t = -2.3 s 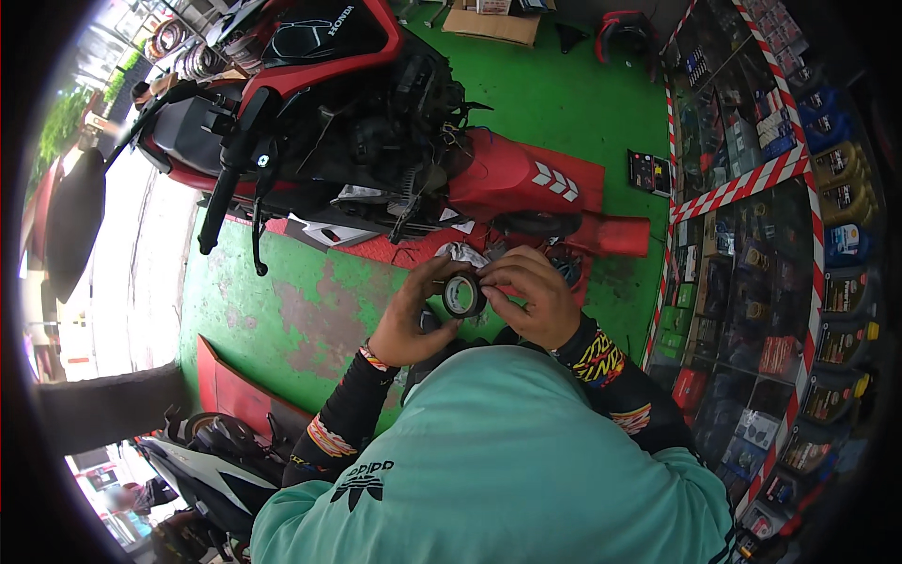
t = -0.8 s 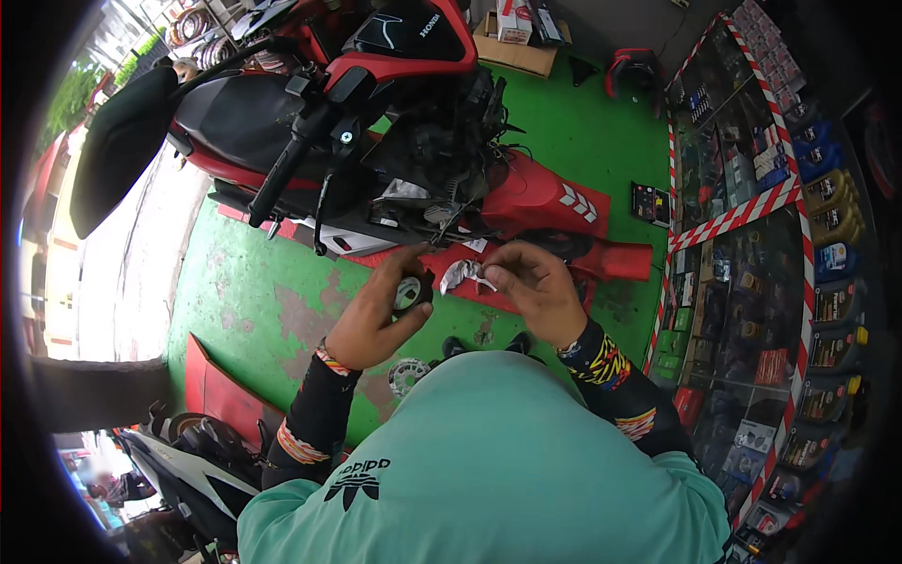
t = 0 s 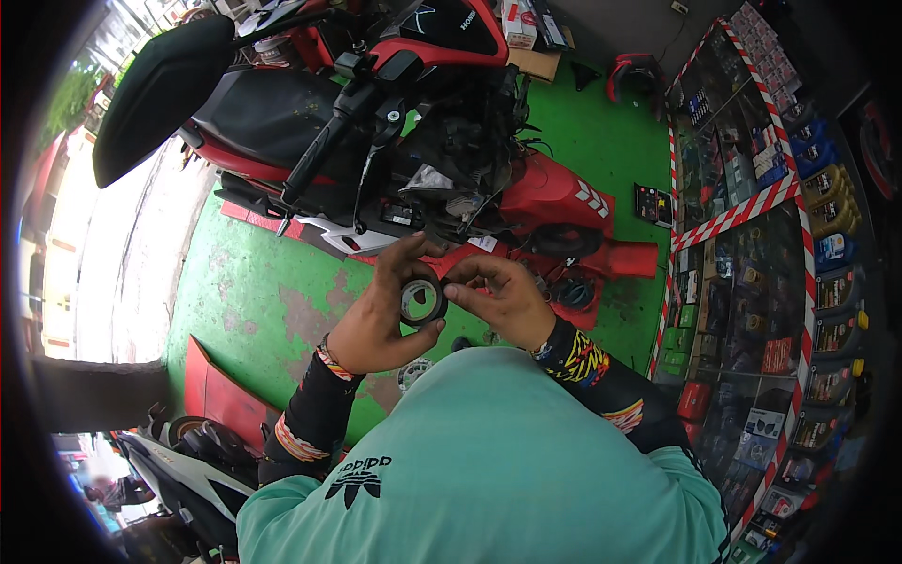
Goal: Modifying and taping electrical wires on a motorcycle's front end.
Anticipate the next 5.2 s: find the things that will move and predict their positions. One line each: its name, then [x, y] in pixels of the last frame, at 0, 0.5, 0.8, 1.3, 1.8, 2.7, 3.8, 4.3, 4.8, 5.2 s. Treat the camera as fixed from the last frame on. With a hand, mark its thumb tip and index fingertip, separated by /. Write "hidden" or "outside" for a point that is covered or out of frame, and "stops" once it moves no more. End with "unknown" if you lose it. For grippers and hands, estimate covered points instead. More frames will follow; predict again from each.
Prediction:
roll of black electrical tape: [420, 299] [410, 295] [434, 309] [439, 296] [481, 258] hidden hidden hidden [554, 179] [554, 179]
strip of black electrical tape: hidden [445, 298] [468, 290] [492, 287] [542, 256] hidden hidden hidden hidden [558, 189]
left hand: [437, 322]/[421, 233] [432, 309]/[423, 241] [450, 317]/[457, 292] [464, 302]/[464, 291] [502, 265]/[490, 256] [591, 223]/[590, 216] [578, 204]/[573, 189] [573, 195]/[569, 170] [528, 155]/[524, 142] [511, 158]/[512, 142]
right hand: [448, 292]/[445, 284] [459, 304]/[459, 297] [483, 289]/[485, 283] [519, 287]/[520, 283] [584, 258]/[584, 255] [598, 228]/[577, 208] [698, 238]/[692, 242] [681, 250]/[673, 253] [619, 202]/[609, 201] [572, 192]/[563, 193]

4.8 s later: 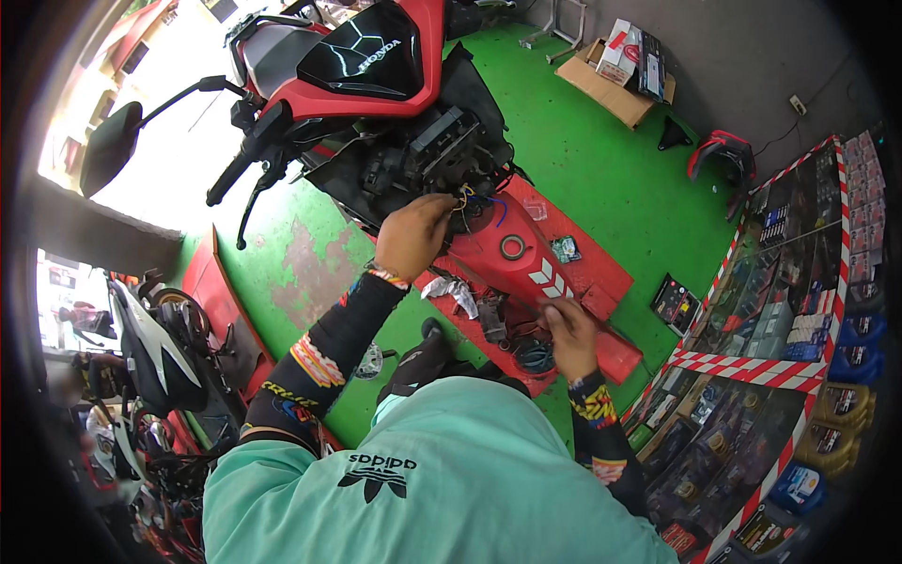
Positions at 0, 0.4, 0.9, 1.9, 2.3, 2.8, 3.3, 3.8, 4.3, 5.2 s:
strip of black electrical tape: hidden [475, 267] [444, 263] [502, 269] [525, 311] [520, 308] hidden hidden hidden [458, 230]
thin loose piece of wire: hidden hidden hidden hidden hidden [438, 287] [346, 407] hidden hidden hidden
left hand: [447, 220]/[453, 203] [447, 212]/[459, 194] [453, 221]/[456, 213] [440, 287]/[440, 270] [470, 236]/[467, 237] [444, 331]/[441, 335] [313, 427]/[325, 443] [399, 365]/[390, 372] [509, 344]/[493, 341] [453, 206]/[458, 195]
right hand: [549, 312]/[542, 304] [488, 278]/[482, 274] [465, 263]/[460, 256] [523, 300]/[515, 310] [553, 324]/[543, 325] [548, 329]/[542, 319] [439, 321]/[433, 324] [523, 336]/[516, 342] [572, 358]/[565, 354] [459, 228]/[462, 213]

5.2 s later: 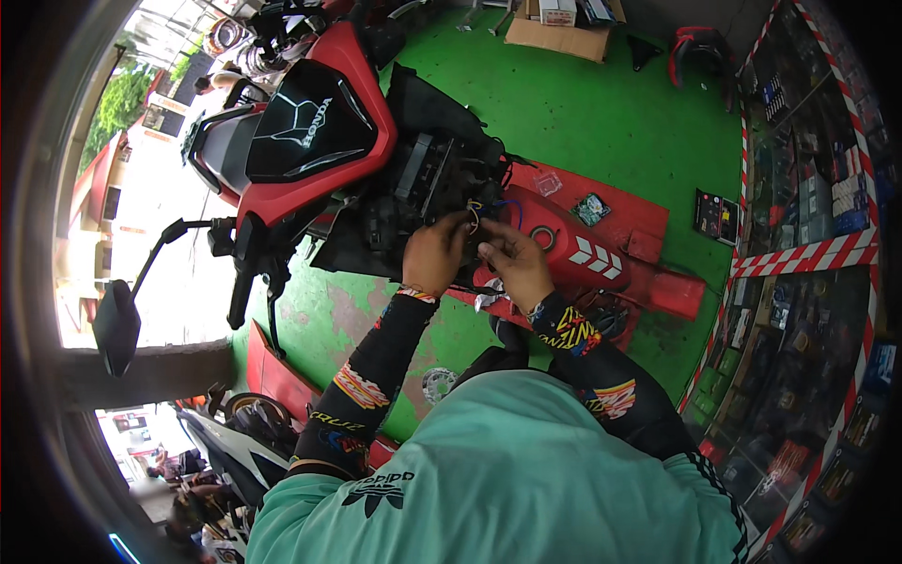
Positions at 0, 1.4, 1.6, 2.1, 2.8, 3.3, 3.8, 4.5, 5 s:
strip of black electrical tape: [481, 250] [477, 241] [476, 242] [477, 242] [479, 239] hidden hidden [520, 196] [521, 206]
left hand: [465, 229]/[466, 214] [468, 232]/[471, 231] [469, 231]/[469, 229] [468, 235]/[471, 228] [472, 239]/[474, 233] [475, 242]/[475, 231] [482, 247]/[476, 237] [498, 226]/[497, 218] [498, 222]/[495, 212]
right hand: [481, 248]/[478, 231] [478, 242]/[481, 233] [481, 242]/[485, 232] [483, 243]/[485, 231] [482, 241]/[488, 227] [490, 235]/[492, 222] [483, 216]/[504, 232] [508, 203]/[519, 204] [507, 212]/[515, 205]

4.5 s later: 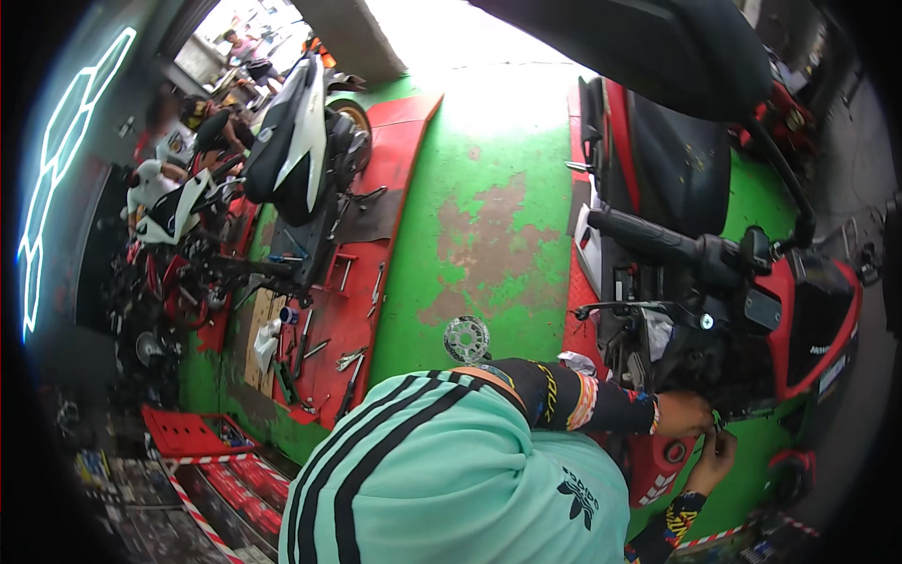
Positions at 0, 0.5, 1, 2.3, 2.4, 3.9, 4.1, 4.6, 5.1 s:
strip of black electrical tape: [717, 440] [712, 446] [703, 450] [682, 428] [683, 429] [701, 418] [700, 415] [708, 431] [702, 434]
right hand: [711, 431]/[710, 439] [707, 436]/[710, 437] [696, 440]/[700, 437] [670, 445]/[678, 435] [670, 445]/[679, 435] [702, 424]/[702, 422] [699, 420]/[702, 417] [702, 429]/[713, 424] [700, 443]/[708, 433]

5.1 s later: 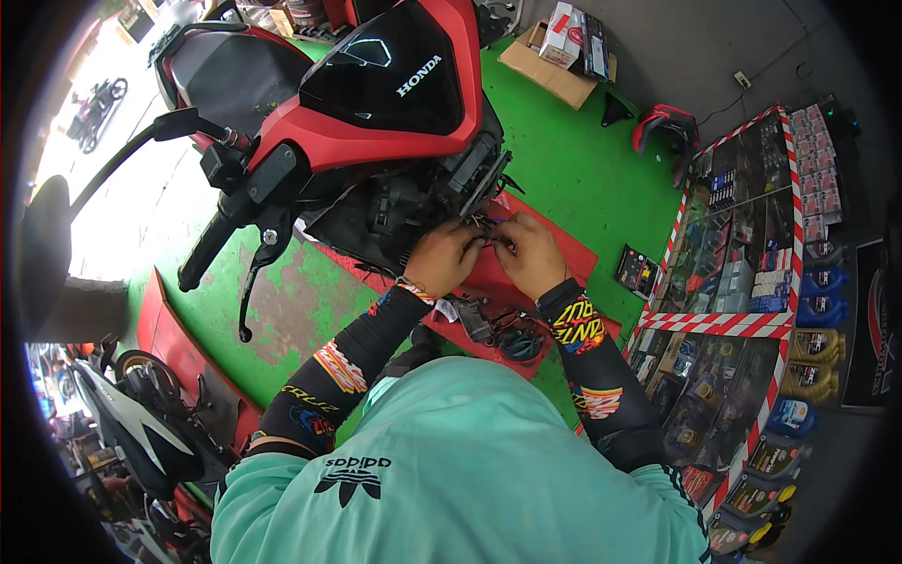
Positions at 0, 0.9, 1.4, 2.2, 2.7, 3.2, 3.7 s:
right hand: [501, 244]/[496, 231] [484, 265]/[483, 252] [488, 232]/[487, 230] [489, 226]/[489, 215] [493, 248]/[492, 226] [484, 259]/[493, 238] [495, 240]/[500, 226]

